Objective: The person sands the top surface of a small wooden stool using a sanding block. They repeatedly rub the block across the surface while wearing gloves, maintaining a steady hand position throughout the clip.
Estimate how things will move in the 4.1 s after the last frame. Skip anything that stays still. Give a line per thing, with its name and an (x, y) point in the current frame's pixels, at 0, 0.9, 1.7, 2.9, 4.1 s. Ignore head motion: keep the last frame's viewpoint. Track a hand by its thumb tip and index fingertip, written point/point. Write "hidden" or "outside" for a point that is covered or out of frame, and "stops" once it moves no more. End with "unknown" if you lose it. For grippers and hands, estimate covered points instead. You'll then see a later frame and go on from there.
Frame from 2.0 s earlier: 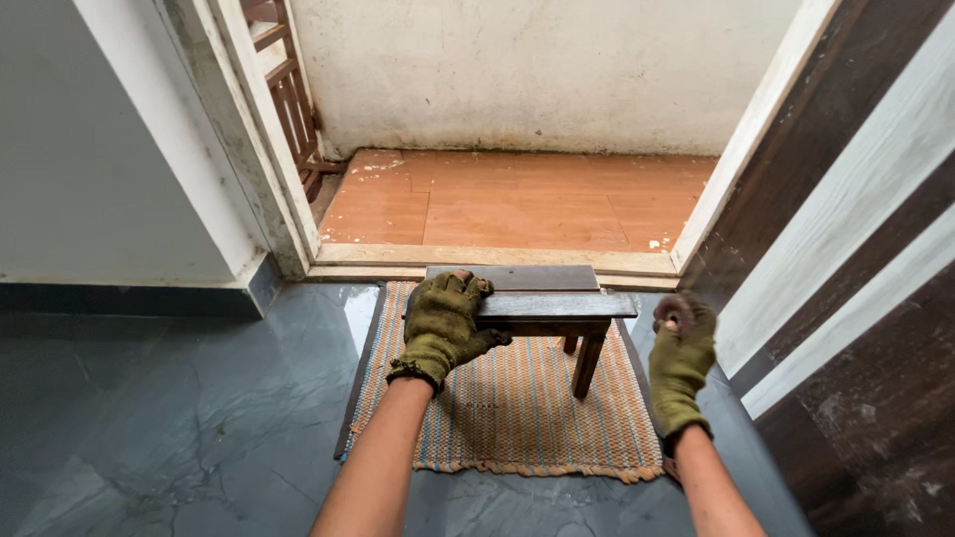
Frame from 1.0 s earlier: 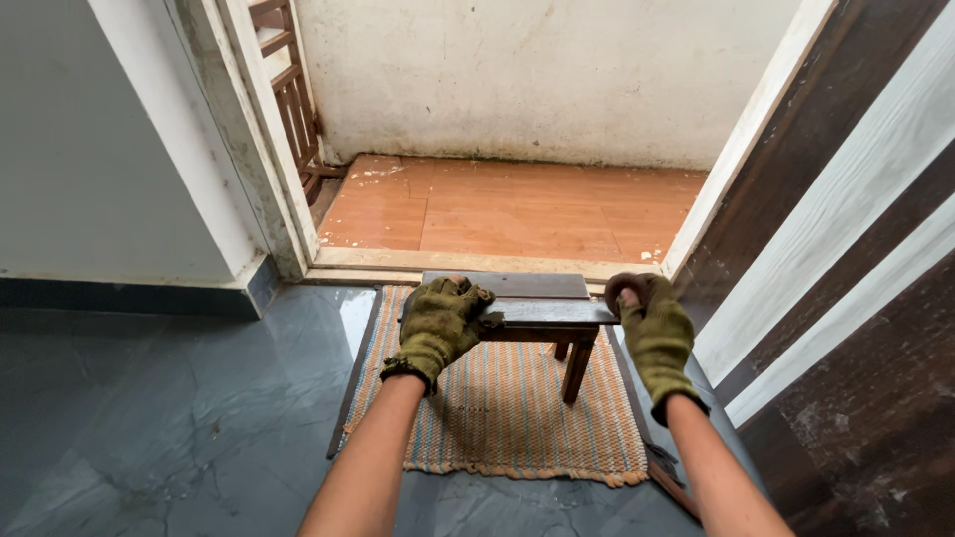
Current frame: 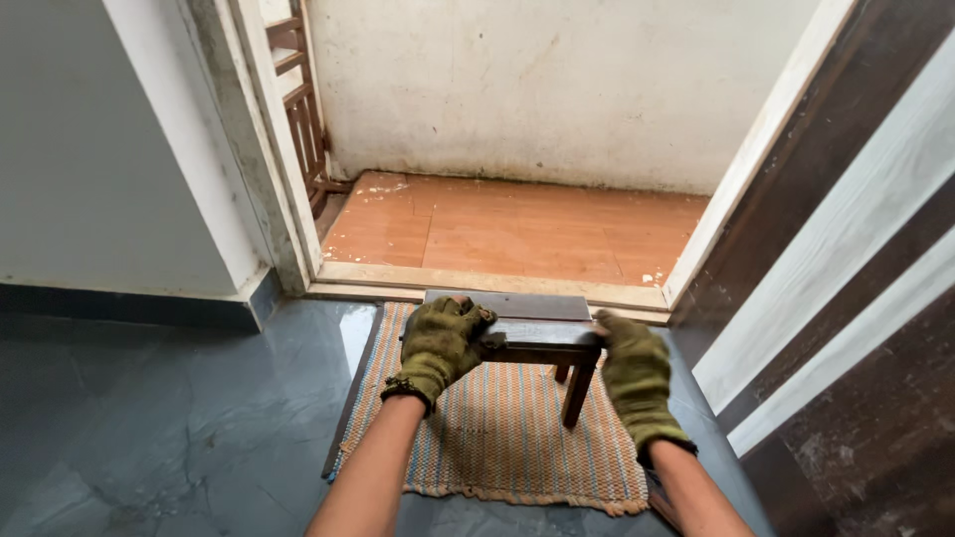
left hand: (500, 341)/(487, 312) (501, 335)/(488, 311) (496, 347)/(482, 307) (487, 339)/(459, 304) (484, 341)/(456, 306)
right hand: (598, 327)/(603, 309) (602, 332)/(591, 314) (618, 346)/(609, 323) (605, 335)/(602, 320) (624, 337)/(613, 314)

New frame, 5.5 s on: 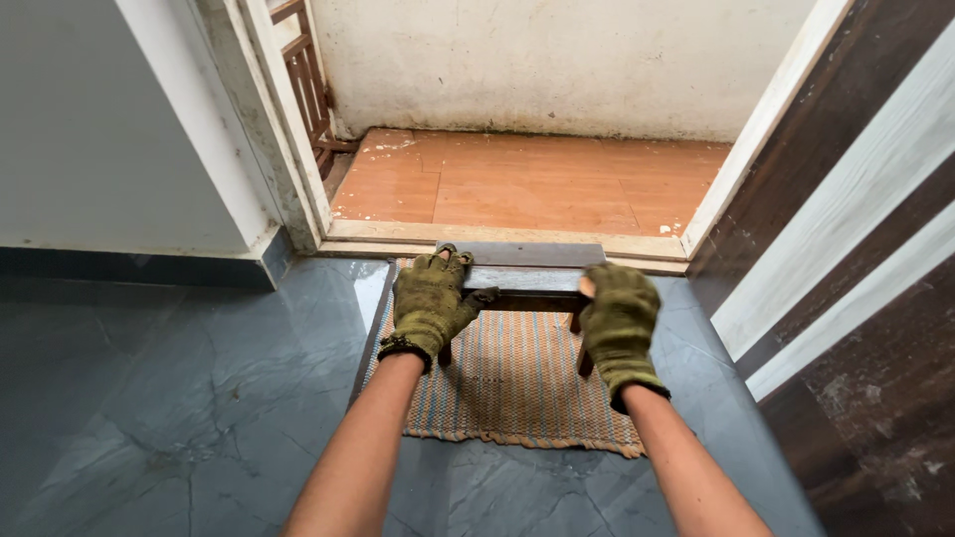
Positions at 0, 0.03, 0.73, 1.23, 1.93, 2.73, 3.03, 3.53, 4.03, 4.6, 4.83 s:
round orange sanding disc: (591, 285) (583, 287) (607, 285) (516, 293) (463, 281) (459, 282) (570, 287) (465, 280) (491, 277) (599, 280) (498, 275)
left hand: (493, 295)/(462, 255) (494, 294)/(462, 253) (491, 294)/(457, 252) (480, 306)/(458, 252) (469, 284)/(444, 223) (469, 288)/(434, 226) (477, 302)/(425, 228) (469, 294)/(406, 228) (461, 307)/(414, 230) (465, 313)/(425, 230) (478, 315)/(438, 226)
right hand: (606, 294)/(594, 274) (597, 296)/(584, 274) (617, 298)/(606, 271) (544, 291)/(516, 276) (489, 287)/(467, 253) (467, 280)/(455, 263) (581, 294)/(573, 271) (498, 279)/(485, 255) (511, 279)/(497, 251) (605, 290)/(599, 253) (519, 290)/(505, 248)

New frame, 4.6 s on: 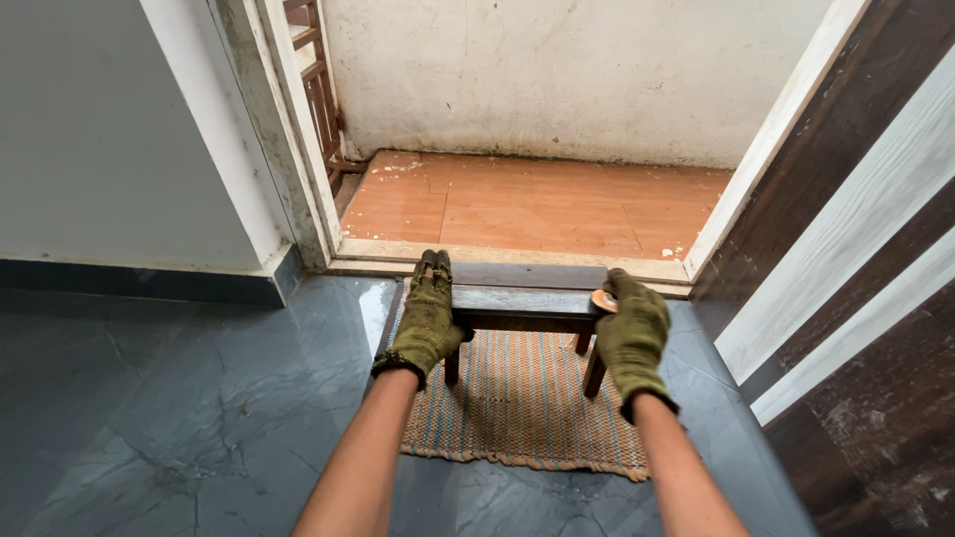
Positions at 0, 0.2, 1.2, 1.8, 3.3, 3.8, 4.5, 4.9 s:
round orange sanding disc: (606, 301) (507, 296) hidden hidden hidden hidden hidden hidden
left hand: (475, 333)/(437, 253) (489, 335)/(449, 249) (486, 303)/(499, 291) (483, 304)/(501, 287) (465, 300)/(468, 297) (484, 313)/(496, 298) (469, 308)/(493, 298) (471, 306)/(484, 294)
right hand: (611, 311)/(605, 275) (528, 311)/(514, 270) (547, 312)/(557, 280) (556, 330)/(558, 274) stops

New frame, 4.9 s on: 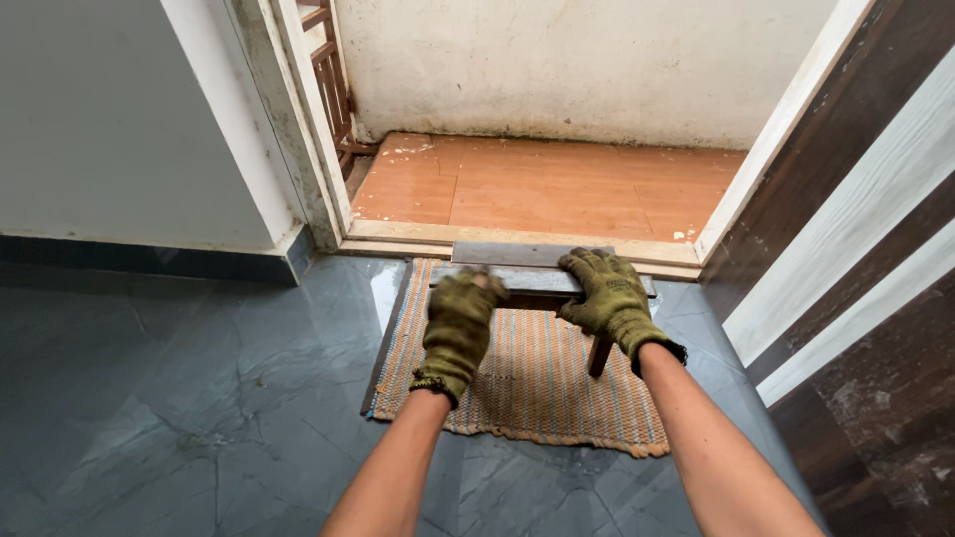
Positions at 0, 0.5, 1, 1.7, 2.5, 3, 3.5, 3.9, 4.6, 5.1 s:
left hand: (482, 285)/(495, 273) (479, 290)/(482, 280) (493, 289)/(494, 274) (495, 298)/(495, 286) (507, 278)/(507, 285) (502, 275)/(498, 281) (478, 293)/(477, 278) (457, 293)/(474, 274) (426, 275)/(433, 257) (431, 278)/(445, 265)

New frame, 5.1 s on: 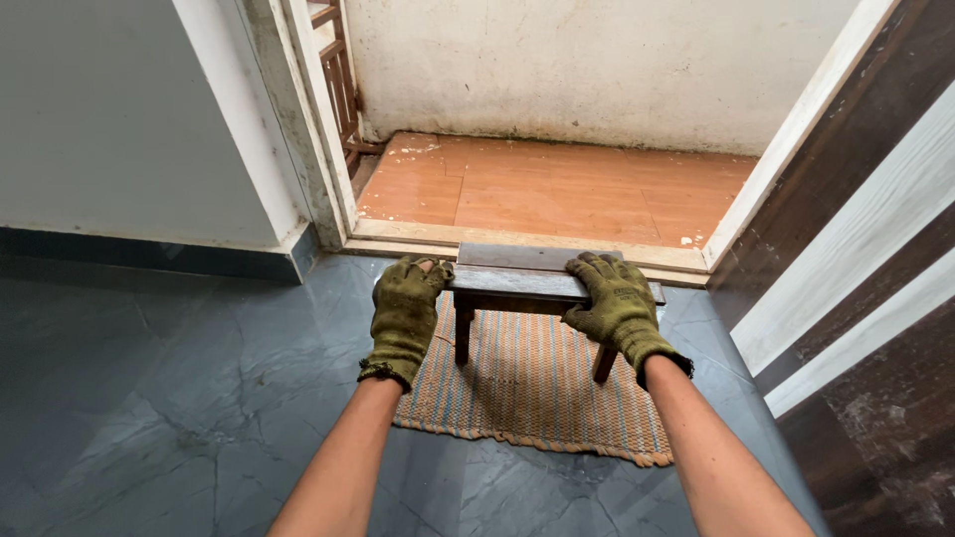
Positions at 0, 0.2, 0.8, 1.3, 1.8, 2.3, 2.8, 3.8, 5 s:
round orange sanding disc: hidden hidden hidden hidden (567, 290) (537, 303) (501, 299) (584, 310) (483, 303)
left hand: (432, 280)/(446, 267) (435, 288)/(453, 277) (488, 294)/(500, 274) (501, 291)/(518, 278) (468, 297)/(465, 259) (461, 299)/(458, 260) (466, 303)/(461, 262) stops
right hand: (567, 316)/(574, 263) (568, 315)/(572, 262) (571, 313)/(574, 261) (565, 317)/(572, 261) (580, 299)/(572, 280) (564, 309)/(543, 283) (527, 298)/(508, 276) (595, 320)/(583, 294) (506, 308)/(489, 286)

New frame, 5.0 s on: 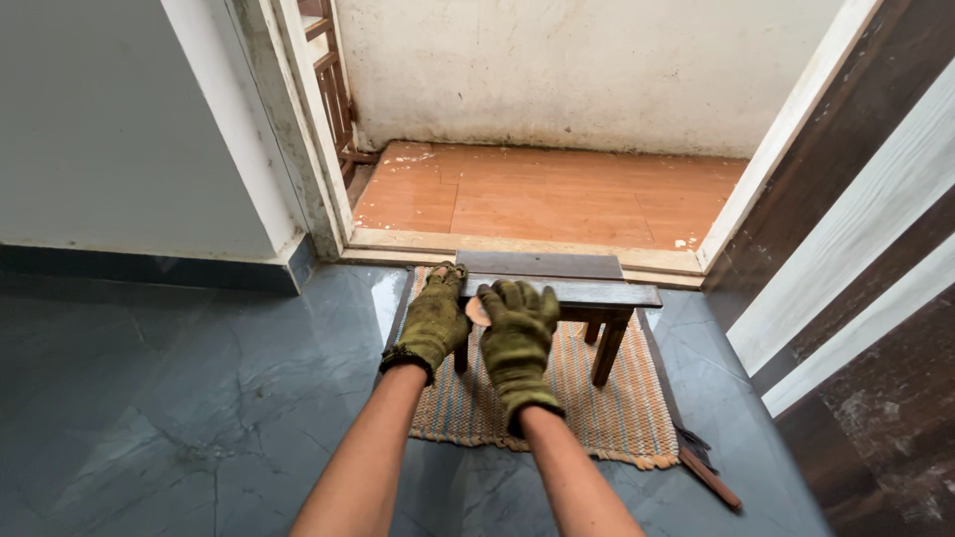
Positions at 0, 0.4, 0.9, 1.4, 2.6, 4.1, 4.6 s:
round orange sanding disc: (480, 310) (614, 315) (471, 301) (604, 308) (467, 308) (511, 316) (521, 313)
left hand: (467, 305)/(458, 271) (479, 319)/(456, 264) (471, 295)/(458, 263) (482, 319)/(456, 264) (475, 315)/(452, 264) (457, 283)/(437, 280) (455, 282)/(437, 280)
right hand: (503, 314)/(485, 293) (623, 332)/(613, 299) (493, 303)/(470, 283) (608, 325)/(609, 298) (490, 313)/(466, 288) (532, 320)/(506, 289) (540, 318)/(518, 285)

